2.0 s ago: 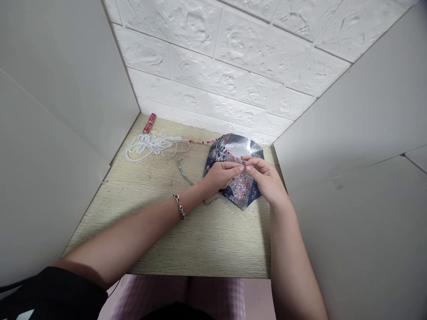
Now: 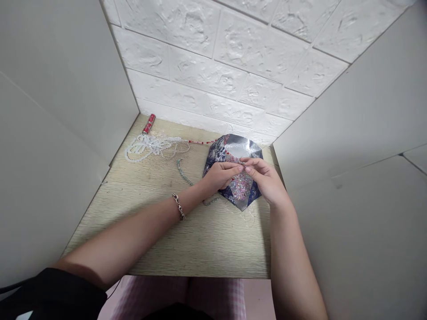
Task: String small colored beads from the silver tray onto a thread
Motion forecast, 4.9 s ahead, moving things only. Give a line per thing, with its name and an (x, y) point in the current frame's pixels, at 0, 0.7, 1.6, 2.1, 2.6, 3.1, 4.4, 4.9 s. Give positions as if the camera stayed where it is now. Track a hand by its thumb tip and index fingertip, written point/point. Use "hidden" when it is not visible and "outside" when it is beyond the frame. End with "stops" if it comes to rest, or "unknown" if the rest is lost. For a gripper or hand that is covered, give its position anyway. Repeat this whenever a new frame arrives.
left hand: (243, 168)/(246, 171) (244, 168)/(246, 171) (244, 167)/(244, 172) (245, 168)/(244, 173) (235, 168)/(229, 172) (236, 164)/(233, 170) (238, 170)/(237, 166) (238, 170)/(239, 166)
right hand: (245, 168)/(245, 168) (245, 168)/(245, 167) (243, 167)/(241, 167) (245, 166)/(243, 170) (256, 170)/(252, 170) (259, 174)/(252, 172) (259, 176)/(249, 178) (253, 171)/(246, 171)

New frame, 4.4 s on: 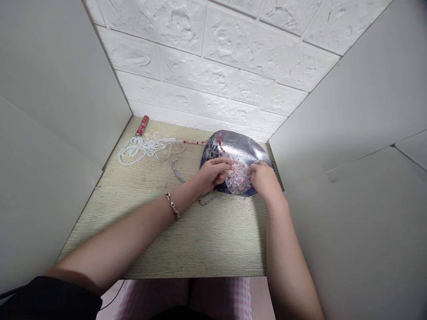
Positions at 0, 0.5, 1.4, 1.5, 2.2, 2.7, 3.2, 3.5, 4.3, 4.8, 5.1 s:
right hand: (255, 174)/(246, 176) (249, 169)/(242, 169) (243, 169)/(240, 170) (243, 169)/(240, 170) (250, 166)/(246, 165) (247, 179)/(238, 182) (252, 173)/(239, 164) (250, 179)/(235, 172) (251, 177)/(237, 168) stops

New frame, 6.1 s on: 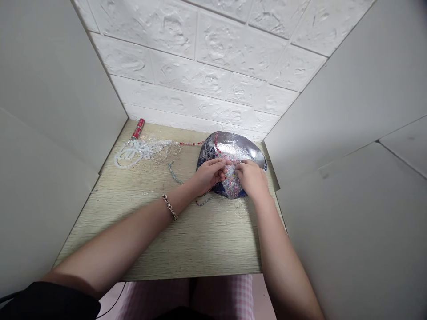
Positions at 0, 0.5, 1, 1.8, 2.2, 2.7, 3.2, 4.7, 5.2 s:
left hand: (228, 162)/(231, 165) (227, 162)/(231, 165) (227, 162)/(231, 165) (223, 165)/(224, 170) (219, 167)/(210, 173) (225, 161)/(226, 167) (227, 162)/(230, 167) (226, 166)/(225, 173) (227, 168)/(220, 173)
right hand: (238, 170)/(235, 173) (238, 169)/(236, 173) (239, 163)/(237, 166) (235, 168)/(231, 171) (235, 167)/(231, 172) (237, 163)/(232, 165) (233, 166)/(230, 168) (230, 161)/(230, 165) (230, 163)/(230, 164)

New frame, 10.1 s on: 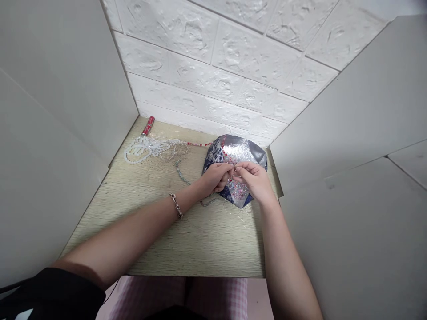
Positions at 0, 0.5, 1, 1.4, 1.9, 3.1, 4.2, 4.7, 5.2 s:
left hand: (233, 168)/(229, 175) (234, 170)/(232, 176) (236, 168)/(234, 175) (236, 168)/(233, 176) (236, 167)/(231, 174) (236, 165)/(234, 171) (239, 166)/(239, 171) stops
right hand: (236, 168)/(234, 170) (236, 170)/(234, 171) (238, 168)/(236, 170) (238, 167)/(237, 171) (238, 166)/(237, 169) (239, 166)/(240, 163) stops

